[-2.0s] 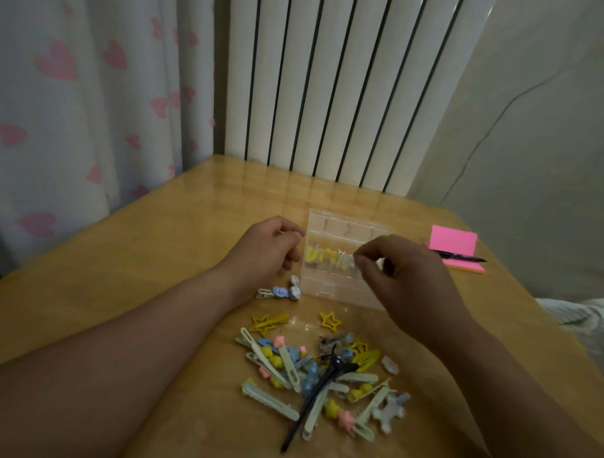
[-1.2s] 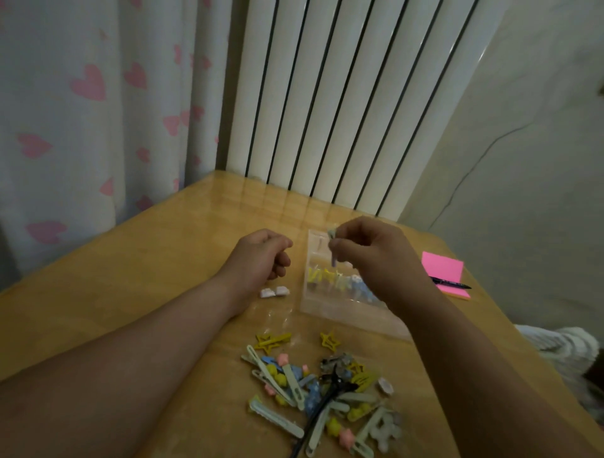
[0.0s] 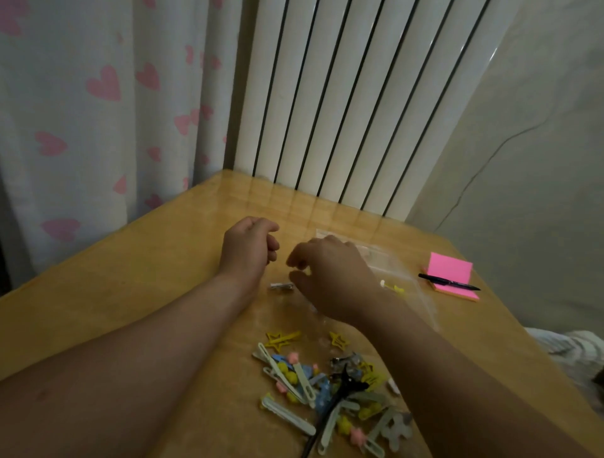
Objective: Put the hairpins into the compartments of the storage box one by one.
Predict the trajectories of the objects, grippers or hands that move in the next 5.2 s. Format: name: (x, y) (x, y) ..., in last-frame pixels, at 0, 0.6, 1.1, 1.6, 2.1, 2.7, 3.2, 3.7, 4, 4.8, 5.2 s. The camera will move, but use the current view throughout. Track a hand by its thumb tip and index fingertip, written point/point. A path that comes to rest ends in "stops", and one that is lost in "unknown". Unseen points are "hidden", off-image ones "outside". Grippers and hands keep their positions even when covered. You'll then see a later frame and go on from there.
small white hair clip: (281, 286) (359, 241) (338, 289) (332, 292) hidden hidden hidden hidden hidden hidden hidden
long yellow star hair clip: (281, 340) (281, 340) (281, 340) (281, 340) (281, 340) (281, 342) (315, 319) (346, 299) (356, 313) stops
yellow star hair clip: (338, 340) (338, 340) (338, 340) (338, 340) (338, 340) (338, 340) (338, 340) (338, 340) (338, 340) (357, 287) (346, 297)
left hand: (268, 226)/(277, 228) (308, 248)/(311, 249) (324, 277)/(329, 271) (322, 277)/(329, 270) (324, 280)/(323, 282) (315, 272)/(325, 274) (317, 272)/(325, 275) stops
right hand: (290, 269)/(285, 260) (357, 248)/(358, 247) (342, 289)/(347, 293) (334, 277)/(345, 300) (346, 276)/(347, 297) (291, 337)/(286, 331) (379, 279)/(378, 281) (348, 286)/(356, 310) (355, 279)/(358, 299) (363, 280)/(364, 287) (361, 292)/(359, 301)

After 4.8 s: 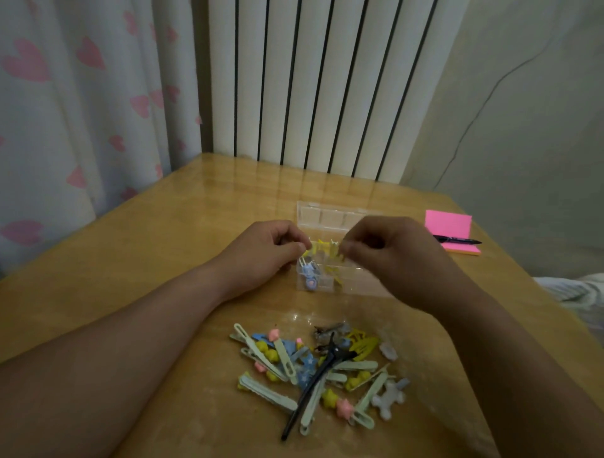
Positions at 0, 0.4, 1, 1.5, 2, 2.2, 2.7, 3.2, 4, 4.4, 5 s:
yellow star hair clip: (340, 253) (334, 267) (333, 268) (333, 268) (333, 268) (333, 268) (333, 268) (333, 268) (333, 268) (333, 268) hidden
yellow star hair clip: (357, 336) (357, 336) (357, 336) (357, 336) (359, 320) (365, 277) (335, 260) (336, 268) (336, 268) hidden hidden
yellow oval snap clip: (365, 347) (365, 347) (365, 347) (365, 347) (365, 347) (365, 347) (365, 347) (365, 347) (374, 299) (340, 261) (330, 272)
right hand: (345, 246)/(346, 252) (349, 259)/(347, 269) (353, 261)/(356, 264) (351, 335)/(344, 323) (360, 336)/(360, 318) (365, 281)/(361, 272) (342, 256)/(335, 257) (361, 252)/(355, 253) (379, 305)/(383, 301) (344, 254)/(348, 268) (342, 250)/(349, 266)

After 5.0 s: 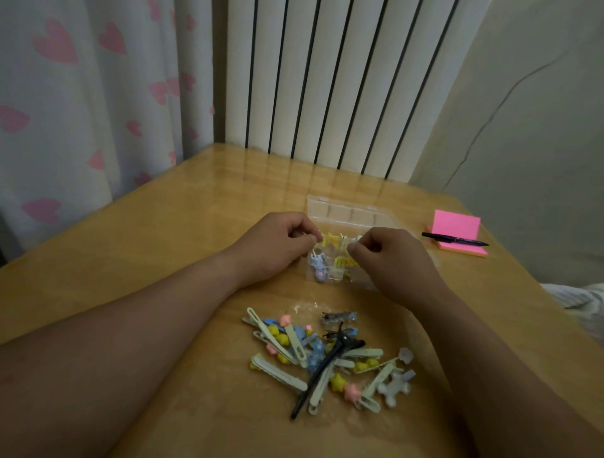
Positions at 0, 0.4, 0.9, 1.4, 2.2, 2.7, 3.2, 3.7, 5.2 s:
pale green clip with pink flower: (294, 341) (294, 341) (290, 322) (302, 272) (363, 262) (358, 266) stops
right hand: (352, 243)/(358, 260) (324, 257)/(327, 262) (283, 329)/(309, 329) (302, 277)/(319, 296) (361, 255)/(369, 271) (361, 238)/(364, 247) (257, 325)/(278, 318) (258, 338)/(281, 322) (329, 246)/(335, 256)

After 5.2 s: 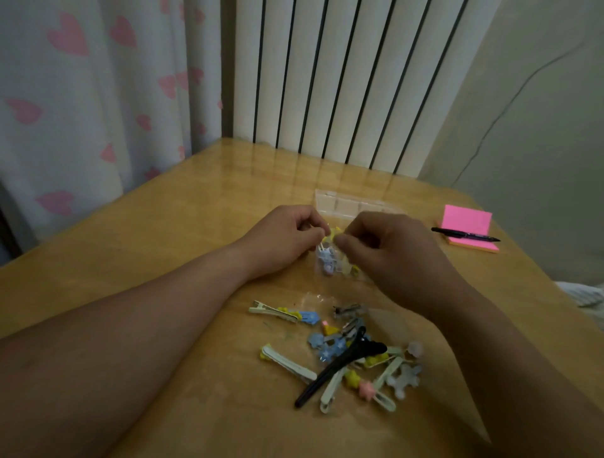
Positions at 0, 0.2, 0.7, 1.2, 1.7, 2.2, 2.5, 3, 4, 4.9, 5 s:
pale green clip with yellow beads: (276, 312) (276, 312) (337, 227) (388, 259) (383, 264) stops
pale green clip with yellow tip: (288, 364) (288, 364) (288, 364) (288, 364) (288, 364) (288, 364) (273, 356) (400, 219) (390, 267) stops
gray metal hair clip: (349, 310) (349, 310) (349, 310) (349, 310) (349, 310) (349, 310) (349, 310) (349, 310) (349, 310) (339, 300) (358, 252)
right hand: (337, 239)/(343, 249) (290, 288)/(301, 286) (339, 231)/(338, 230) (391, 255)/(390, 261) (387, 244)/(388, 253) (307, 289)/(319, 295) (275, 377)/(298, 355) (397, 212)/(398, 221) (371, 239)/(375, 248) (347, 302)/(342, 294) (361, 260)/(355, 248)

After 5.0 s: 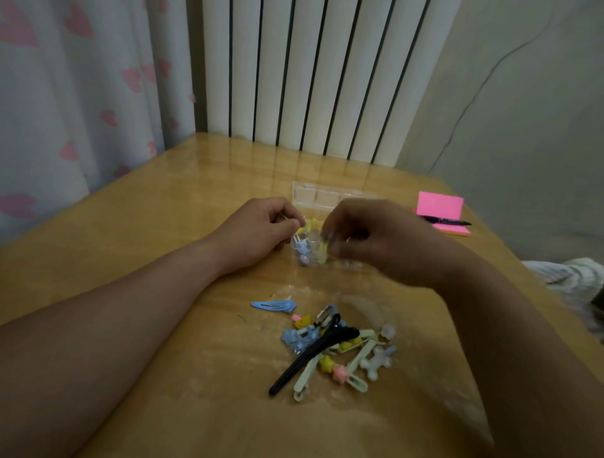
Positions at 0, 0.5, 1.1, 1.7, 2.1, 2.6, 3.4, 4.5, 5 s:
gray metal hair clip: (331, 241) (376, 241) (367, 245) hidden hidden hidden hidden hidden hidden
blue snap clip: (274, 305) (274, 305) (274, 305) (274, 305) (270, 311) (368, 225) hidden (355, 253) (355, 253)
silver alligator clip with blue trim: (325, 314) (325, 314) (325, 314) (325, 314) (325, 314) (325, 314) (325, 314) (384, 212) (363, 236)
right hand: (333, 248)/(327, 238) (375, 240)/(378, 239) (371, 239)/(371, 240) (303, 251)/(304, 250) (285, 305)/(289, 299) (376, 231)/(378, 234) (337, 249)/(337, 250) (381, 209)/(382, 208) (360, 232)/(365, 234)

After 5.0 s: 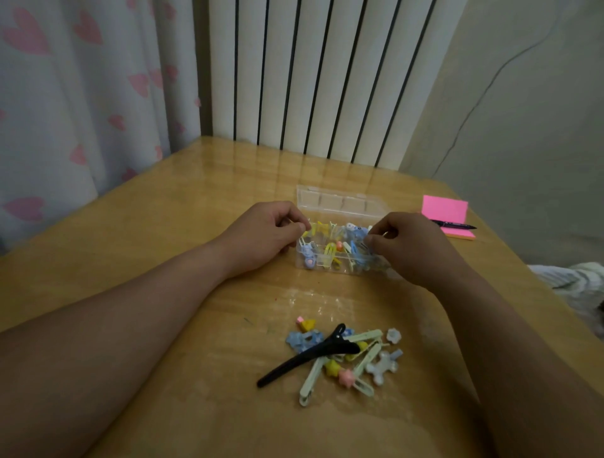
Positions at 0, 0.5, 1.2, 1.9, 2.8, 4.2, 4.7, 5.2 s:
small pink and yellow clip: (306, 324) (306, 324) (295, 314) (384, 206) (389, 240) hidden (386, 258) (386, 258)
blue star hair clip: (295, 339) (295, 339) (295, 339) (295, 339) (295, 339) (341, 226) (394, 245) (395, 248)
right hand: (366, 236)/(370, 237) (349, 243)/(352, 247) (293, 323)/(294, 311) (381, 201)/(380, 200) (391, 233)/(396, 238) (334, 228)/(339, 230) (391, 243)/(397, 239) (389, 241)/(401, 249)

